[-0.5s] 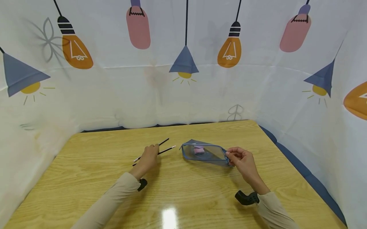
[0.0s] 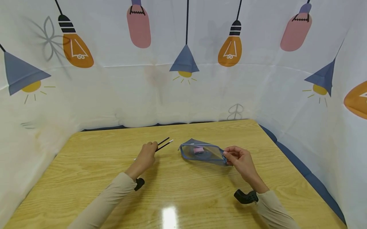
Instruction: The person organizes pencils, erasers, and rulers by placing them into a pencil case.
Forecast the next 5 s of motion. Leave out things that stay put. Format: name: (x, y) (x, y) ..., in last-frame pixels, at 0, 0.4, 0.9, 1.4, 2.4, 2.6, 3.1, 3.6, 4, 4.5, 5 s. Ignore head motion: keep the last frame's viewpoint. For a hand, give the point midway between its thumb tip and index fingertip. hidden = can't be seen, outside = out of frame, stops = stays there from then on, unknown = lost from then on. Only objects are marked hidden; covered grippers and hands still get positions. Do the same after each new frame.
black pencil with white eraser tip: (157, 150) (160, 149) (166, 149) (169, 148) (173, 148) (174, 148) (175, 148) (178, 147) (181, 148) (182, 149) (186, 152)
left hand: (154, 154) (157, 152) (165, 151) (167, 151) (171, 151) (171, 151) (174, 151) (177, 151) (179, 151) (183, 153) (186, 156)

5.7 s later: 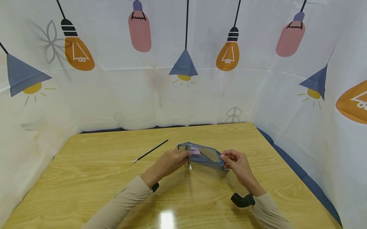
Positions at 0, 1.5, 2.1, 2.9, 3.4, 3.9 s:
black pencil with white eraser tip: (189, 158) (194, 156) (198, 154) (202, 155) (205, 156) (208, 159)
left hand: (189, 159) (193, 156) (196, 155) (199, 155) (202, 156) (203, 158)

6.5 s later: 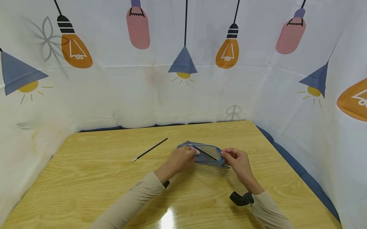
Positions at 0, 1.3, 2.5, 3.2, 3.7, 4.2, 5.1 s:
left hand: (196, 157) (174, 150) (153, 150) (152, 150) (152, 151) (150, 152) (149, 155)

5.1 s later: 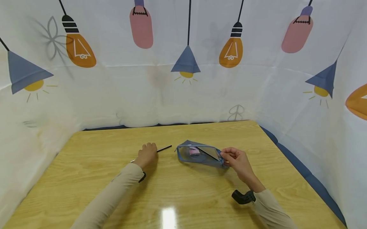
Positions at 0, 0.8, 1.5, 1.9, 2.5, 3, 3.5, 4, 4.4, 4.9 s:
black pencil with white eraser tip: (154, 153) (156, 150) (154, 151) (154, 150) (158, 149) (161, 149) (165, 149) (170, 148) (172, 148) (173, 151)
left hand: (152, 154) (153, 153) (151, 154) (151, 153) (155, 152) (159, 152) (165, 151) (170, 151) (173, 151) (177, 155)

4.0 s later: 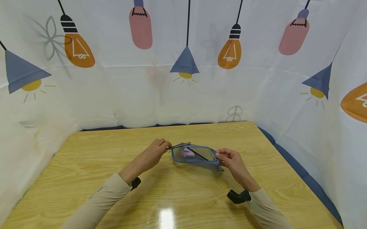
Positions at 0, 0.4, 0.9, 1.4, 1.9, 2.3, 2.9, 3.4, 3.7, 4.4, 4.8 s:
black pencil with white eraser tip: (169, 148) (171, 148) (173, 151) (174, 153) (177, 157) (180, 160) (184, 160) (186, 160) (187, 159) (194, 157) (197, 157)
left hand: (169, 152) (172, 152) (176, 155) (176, 159) (178, 161) (181, 160) (184, 159) (186, 159) (187, 158) (191, 157) (193, 157)

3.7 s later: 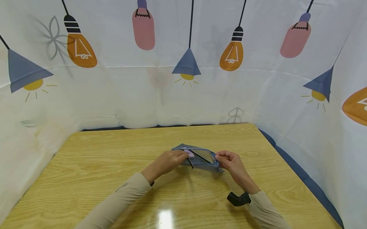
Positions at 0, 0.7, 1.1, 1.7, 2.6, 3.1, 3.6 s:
black pencil with white eraser tip: (189, 160) (195, 158) (198, 159) (200, 160) (200, 161) (197, 157) hidden
left hand: (188, 159) (192, 158) (194, 158) (195, 160) (195, 162) (192, 160) unknown

